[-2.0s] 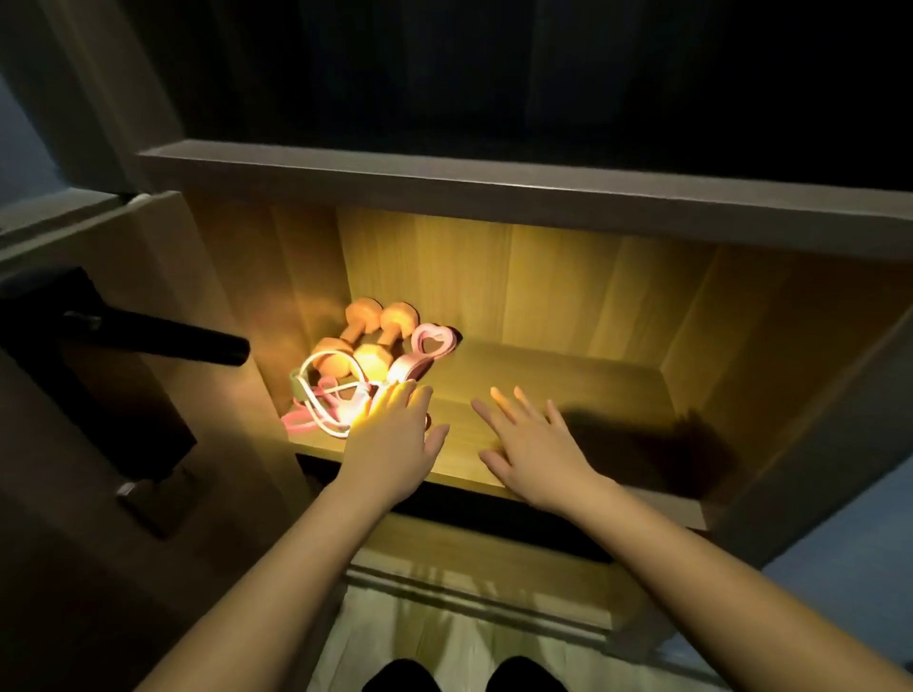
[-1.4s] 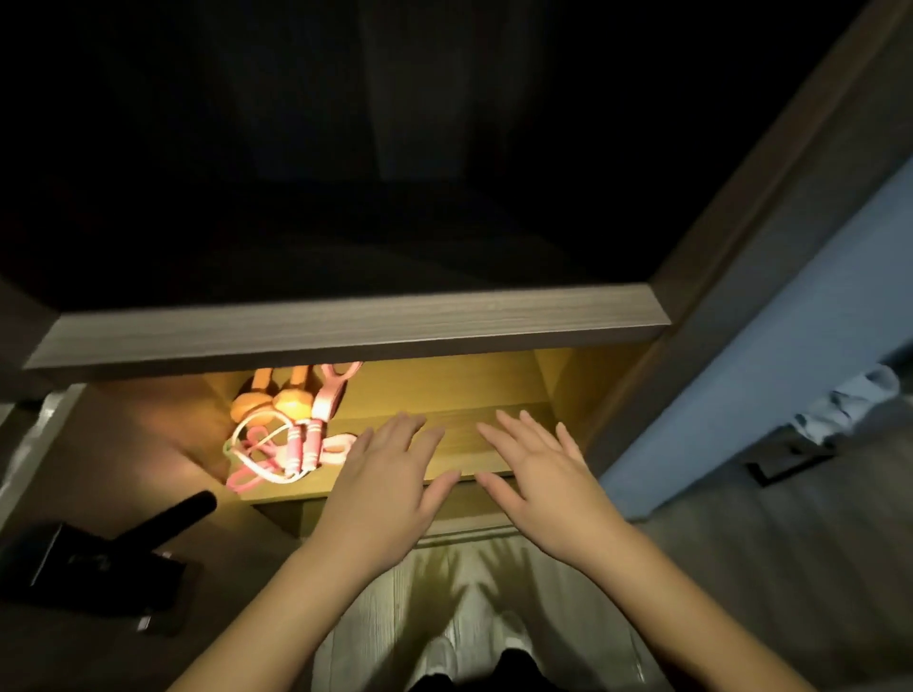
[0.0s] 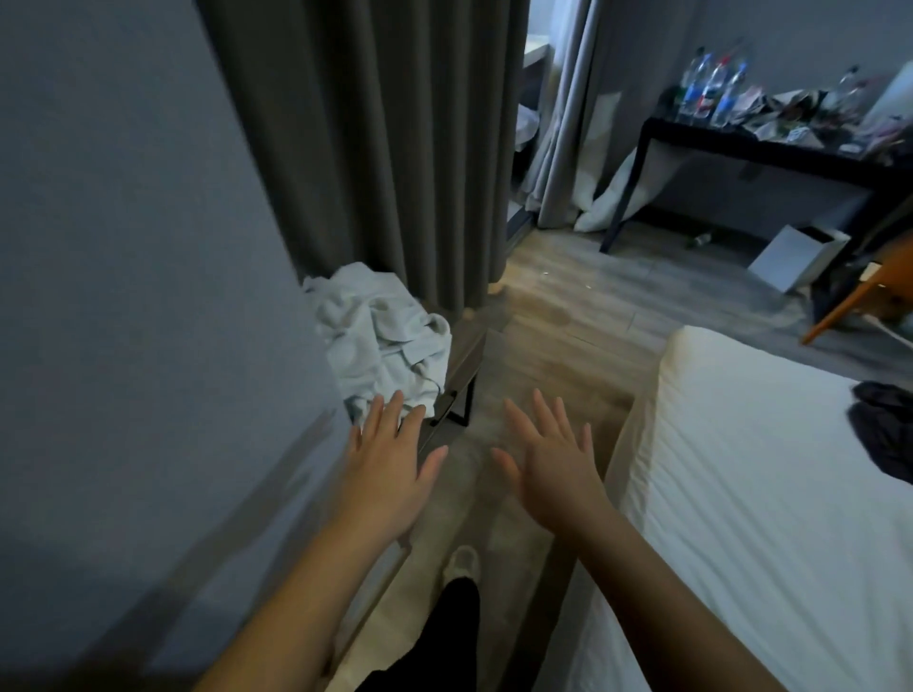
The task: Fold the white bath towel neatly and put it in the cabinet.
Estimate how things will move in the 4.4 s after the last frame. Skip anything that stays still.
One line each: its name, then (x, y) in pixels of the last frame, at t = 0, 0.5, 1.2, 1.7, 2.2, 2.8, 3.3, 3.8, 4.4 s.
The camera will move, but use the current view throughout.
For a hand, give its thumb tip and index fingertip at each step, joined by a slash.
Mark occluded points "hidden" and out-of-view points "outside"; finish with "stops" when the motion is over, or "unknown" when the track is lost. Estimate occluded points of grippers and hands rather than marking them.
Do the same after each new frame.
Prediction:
white bath towel with gold lettering: (417, 364) (417, 364) (417, 364) (417, 364) (417, 364) (417, 364) (417, 364) (417, 364) (392, 368)
crumpled plain white towel: (357, 325) (357, 325) (357, 325) (327, 317) (313, 213) (401, 93) (423, 119) (353, 243) (327, 315)
left hand: (443, 439)/(422, 397) (445, 298)/(428, 282) (361, 323)/(334, 320) (334, 317)/(330, 334) (249, 170)/(246, 185) outside outside (256, 232)/(237, 231) (369, 330)/(361, 306)
right hand: (494, 445)/(509, 392) (491, 311)/(499, 278) (398, 303)/(371, 288) (350, 297)/(337, 298) (287, 170)/(291, 180) (308, 5)/(299, 13) (348, 86)/(330, 99) (355, 223)/(359, 224) (403, 312)/(386, 306)

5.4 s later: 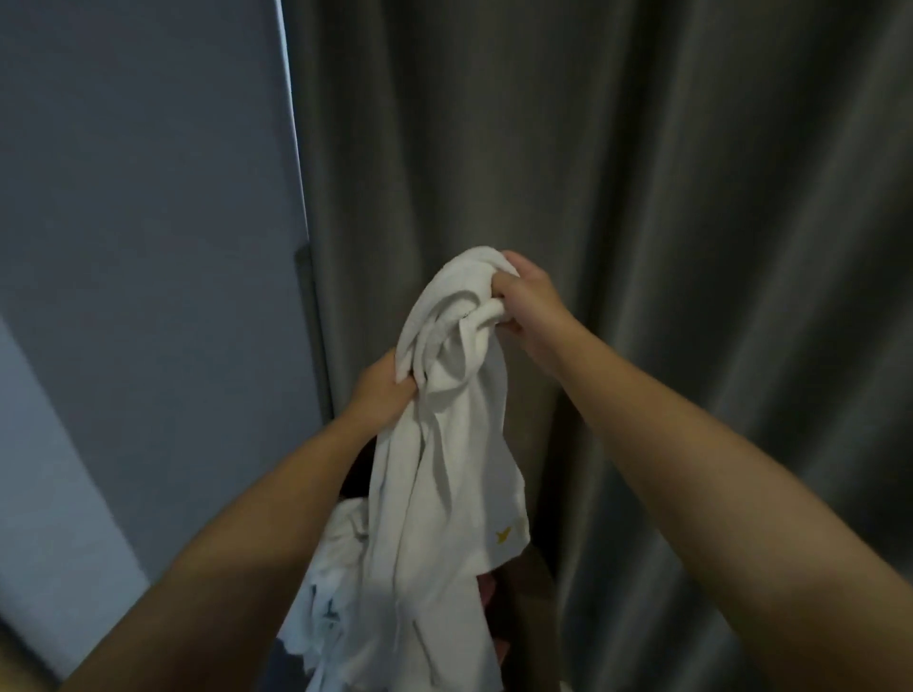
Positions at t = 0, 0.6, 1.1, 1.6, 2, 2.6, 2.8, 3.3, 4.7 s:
white bath towel with gold lettering: (442, 471) (471, 314) (162, 293) hidden hidden outside outside outside outside
left hand: (427, 365)/(433, 350) (359, 83)/(346, 93) outside outside unknown
right hand: (492, 289)/(471, 271) outside outside outside outside outside outside outside outside

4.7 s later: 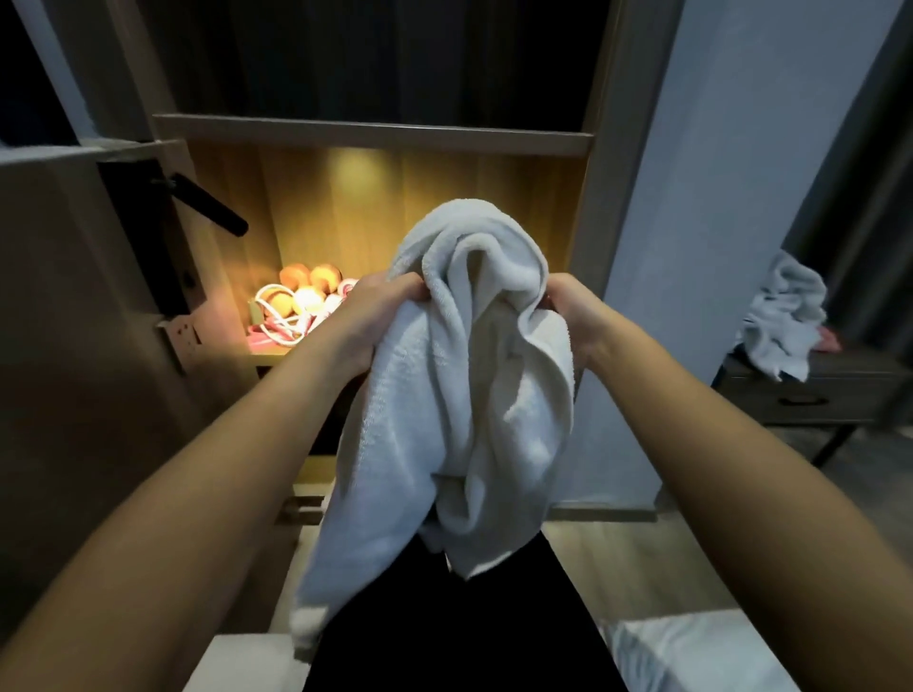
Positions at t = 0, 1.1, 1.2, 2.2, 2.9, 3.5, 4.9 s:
white bath towel with gold lettering: (449, 407) (477, 448) (468, 493) (469, 542) (468, 549) (462, 548) (442, 520)
left hand: (437, 285)/(446, 280) (463, 334)/(477, 335) (474, 382)/(472, 389) (420, 465)/(420, 460) (445, 475)/(458, 471) (411, 447)/(426, 435) (414, 447)/(417, 446)
right hand: (512, 300)/(506, 315) (508, 358)/(495, 358) (497, 408)/(484, 413) (510, 465)/(492, 429) (474, 488)/(469, 489) (495, 501)/(494, 508) (442, 448)/(434, 467)

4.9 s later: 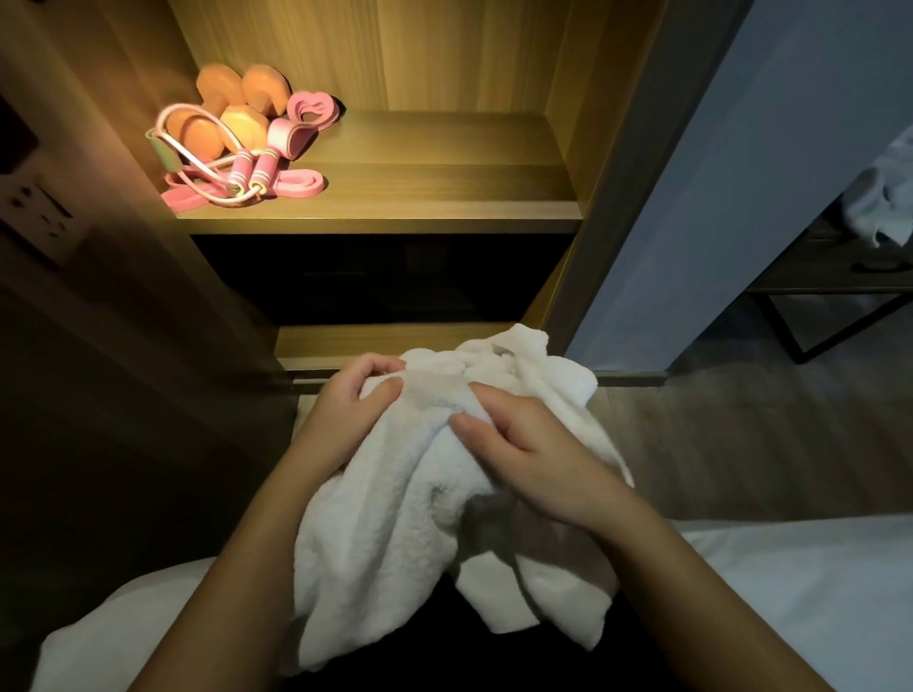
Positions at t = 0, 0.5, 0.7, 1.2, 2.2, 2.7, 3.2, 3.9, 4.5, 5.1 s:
white bath towel with gold lettering: (449, 492) (464, 506) (468, 506) (480, 512) (493, 541) (471, 561) (448, 552) (468, 530) (466, 528) (463, 519)
left hand: (406, 378)/(410, 371) (449, 414)/(462, 399) (471, 457)/(473, 413) (402, 455)/(398, 453) (389, 425)/(414, 415) (362, 429)/(384, 417) (354, 401)/(359, 396) (356, 395)/(374, 389) (347, 432)/(353, 431) (329, 409)/(336, 397)
right hand: (448, 414)/(436, 429) (496, 392)/(477, 402) (527, 350)/(517, 370) (564, 463)/(554, 476) (490, 445)/(528, 456) (508, 494)/(489, 477) (410, 437)/(412, 428) (433, 401)/(432, 398) (455, 375)/(460, 383) (449, 379)/(459, 411)

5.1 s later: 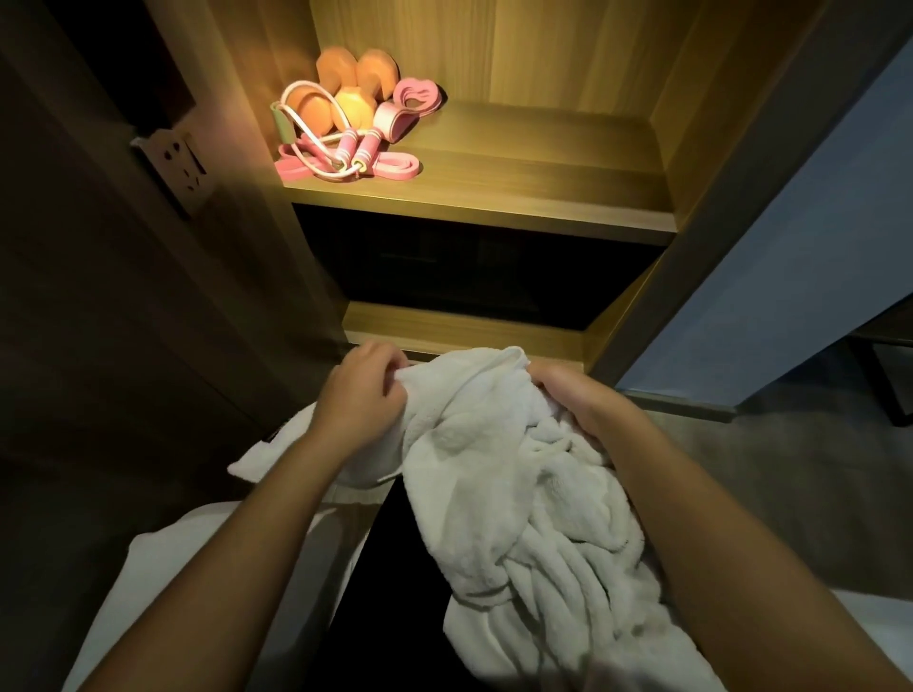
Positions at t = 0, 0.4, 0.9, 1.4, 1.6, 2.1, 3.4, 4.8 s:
white bath towel with gold lettering: (514, 514) (524, 511) (524, 500) (525, 493) (521, 487) (521, 456) (559, 421) (552, 386)
left hand: (400, 382)/(408, 372) (441, 367)/(447, 385) (394, 388)/(389, 382) (393, 393)/(371, 379) (332, 373)/(335, 378) (342, 261)/(347, 264) (504, 260)/(515, 236) (446, 182)/(439, 197)
right hand: (519, 374)/(524, 407) (523, 373)/(506, 365) (524, 359)/(518, 369) (558, 353)/(550, 365) (572, 353)/(566, 359) (541, 294)/(523, 303) (557, 248)/(525, 250) (587, 242)/(565, 204)

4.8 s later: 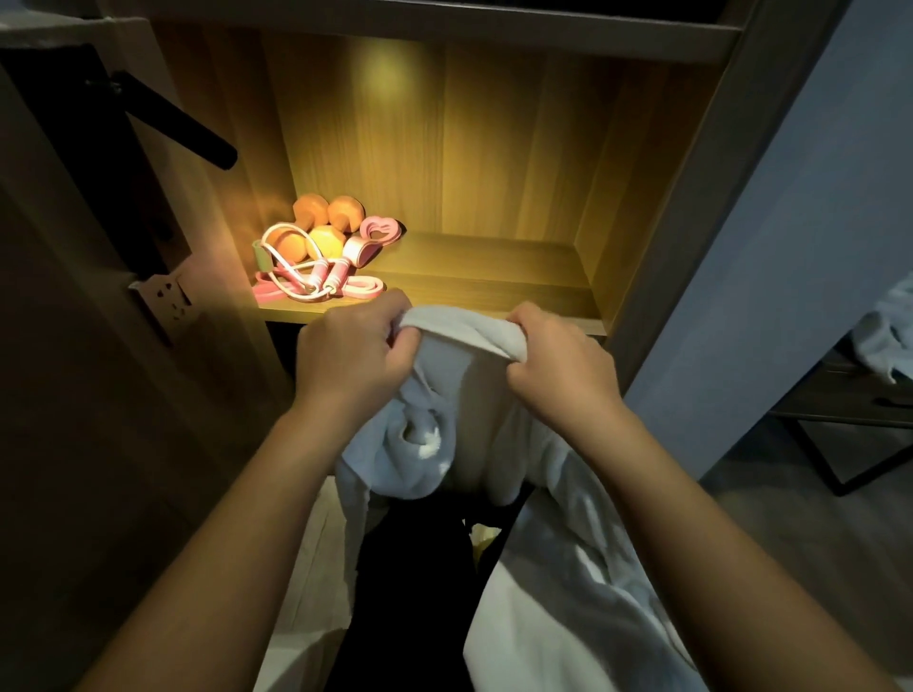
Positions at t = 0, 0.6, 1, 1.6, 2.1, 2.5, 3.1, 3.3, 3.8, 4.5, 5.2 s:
white bath towel with gold lettering: (506, 485) (511, 477) (513, 468) (494, 395) (475, 381) (462, 380) (474, 383) (486, 386) (486, 382) (467, 347) (495, 366)
left hand: (408, 320)/(402, 330) (462, 347)/(472, 287) (471, 294)/(450, 289) (432, 135)/(405, 144) (420, 100)/(400, 115) (394, 109)/(373, 129) (358, 142)/(348, 156) (442, 227)/(436, 188) (436, 127)/(436, 133) (332, 143)/(336, 139) (577, 151)/(526, 180)
right hand: (523, 360)/(504, 330) (490, 347)/(473, 355) (493, 343)/(502, 319) (557, 231)/(572, 226) (540, 237)/(544, 275) (514, 261)/(510, 295) (542, 260)/(539, 271) (556, 221)/(539, 234) (508, 257)/(524, 249) (663, 248)/(660, 263) (596, 115)/(565, 100)

